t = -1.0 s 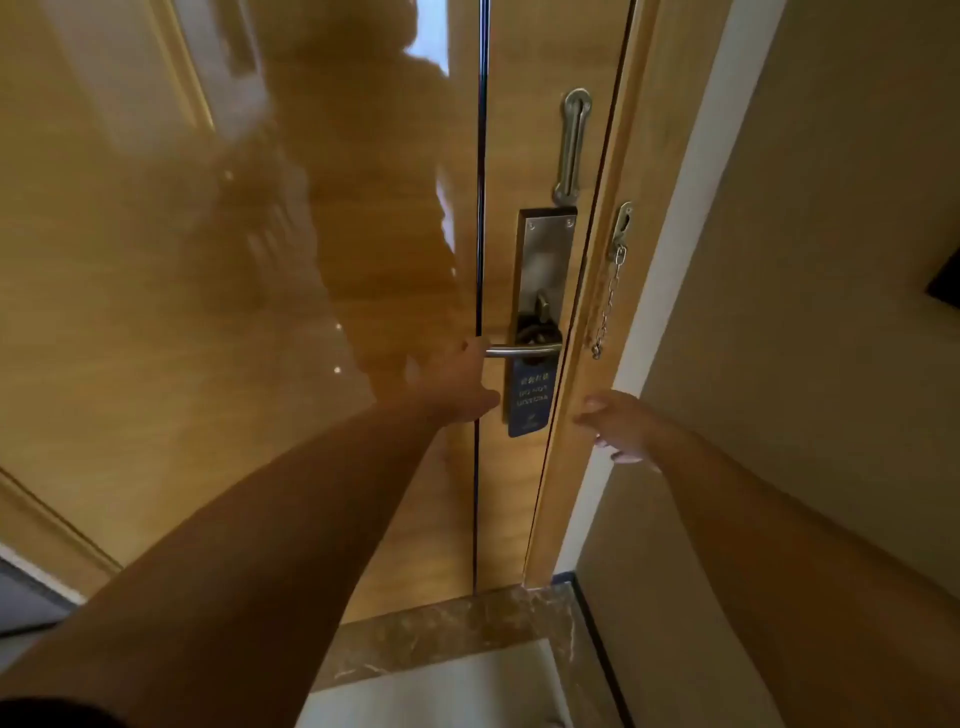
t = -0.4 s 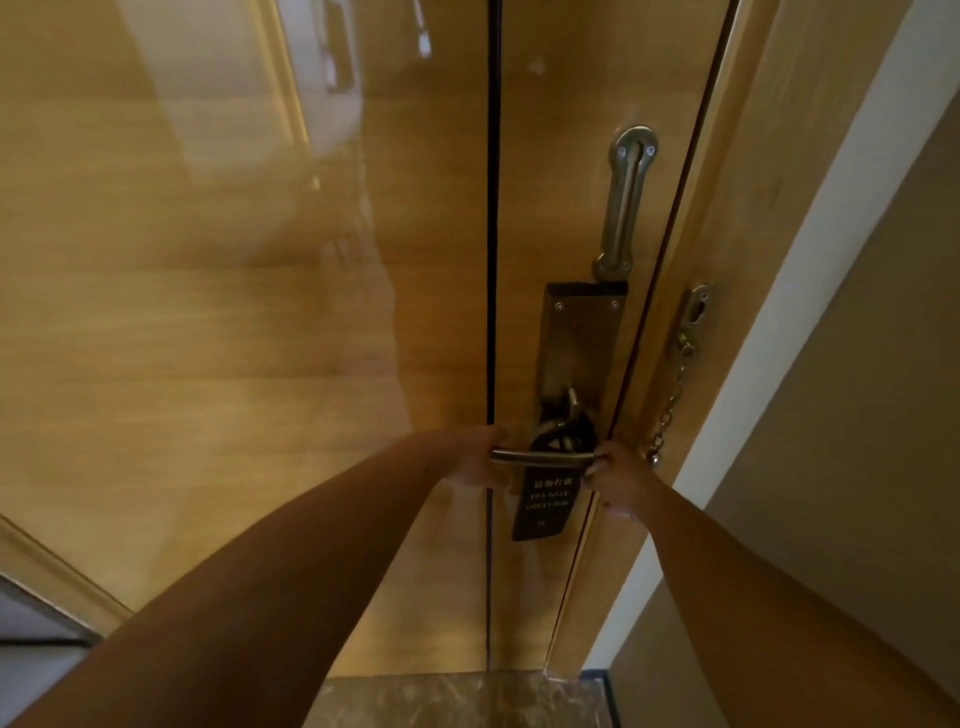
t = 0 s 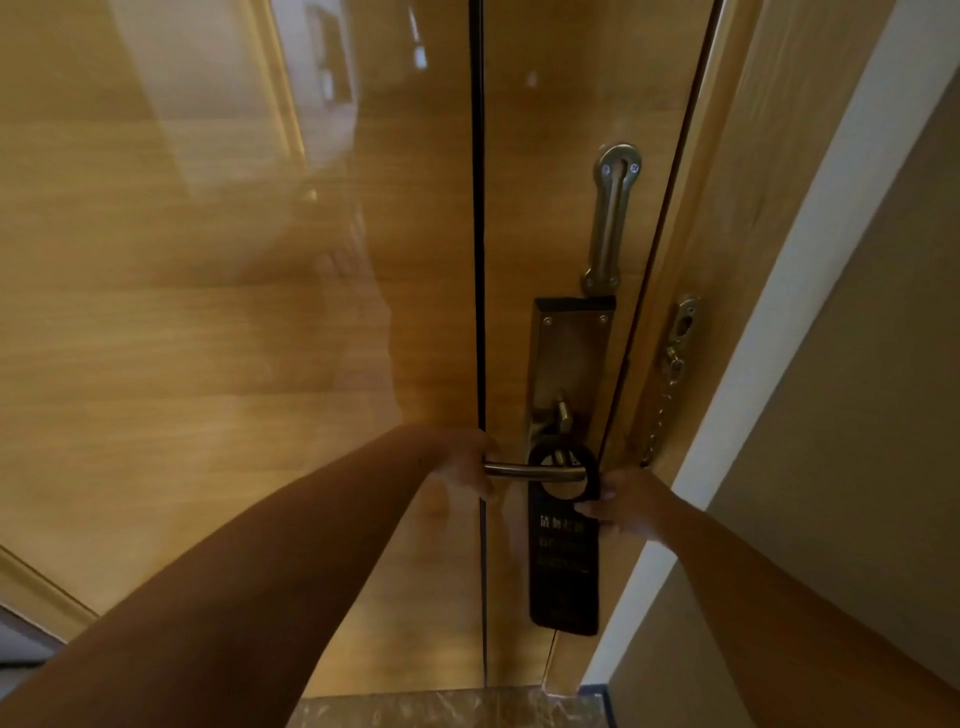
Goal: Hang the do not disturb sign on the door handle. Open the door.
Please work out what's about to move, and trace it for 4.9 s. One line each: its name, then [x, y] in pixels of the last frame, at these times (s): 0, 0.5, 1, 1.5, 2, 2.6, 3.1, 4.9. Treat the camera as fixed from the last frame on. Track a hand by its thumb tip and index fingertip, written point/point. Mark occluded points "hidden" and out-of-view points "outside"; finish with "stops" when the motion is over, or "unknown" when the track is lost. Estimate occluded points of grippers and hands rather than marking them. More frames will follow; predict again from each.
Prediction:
black do not disturb sign: [564, 537] [502, 555] [459, 600] [586, 549] [624, 550] [602, 727] outside hidden
glossy wooden door with lever handle: [338, 353] [338, 353] [338, 353] [340, 323] [358, 333] [343, 385] [290, 444] outside
left hand: [498, 495]/[499, 474] [420, 500]/[442, 461] [460, 411]/[462, 426] [545, 486]/[537, 490] [555, 451]/[557, 501] [557, 631]/[531, 692] outside unknown
right hand: [577, 513]/[578, 503] [516, 509]/[521, 507] [481, 550]/[476, 548] [581, 508]/[558, 511] [632, 531]/[591, 523] [611, 621]/[581, 614] outside unknown

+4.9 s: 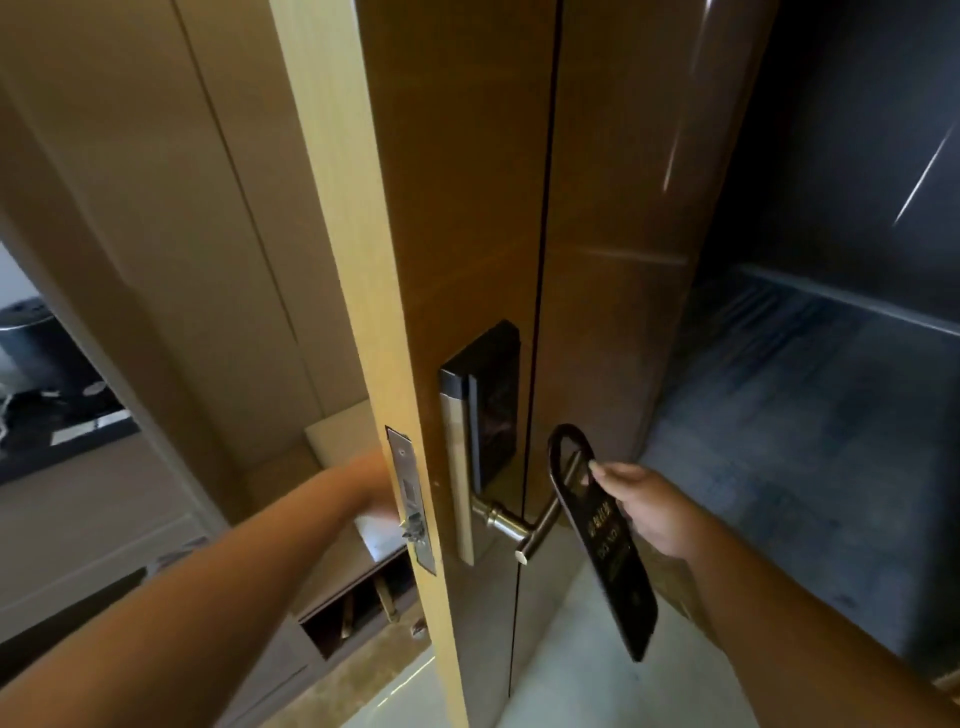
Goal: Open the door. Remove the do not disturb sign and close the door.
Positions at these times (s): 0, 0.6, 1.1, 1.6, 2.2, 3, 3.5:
black do not disturb sign: [607, 543] [704, 625] [805, 711] hidden hidden hidden hidden
glossy wooden door with lever handle: [518, 330] [597, 373] [682, 418] outside outside outside outside

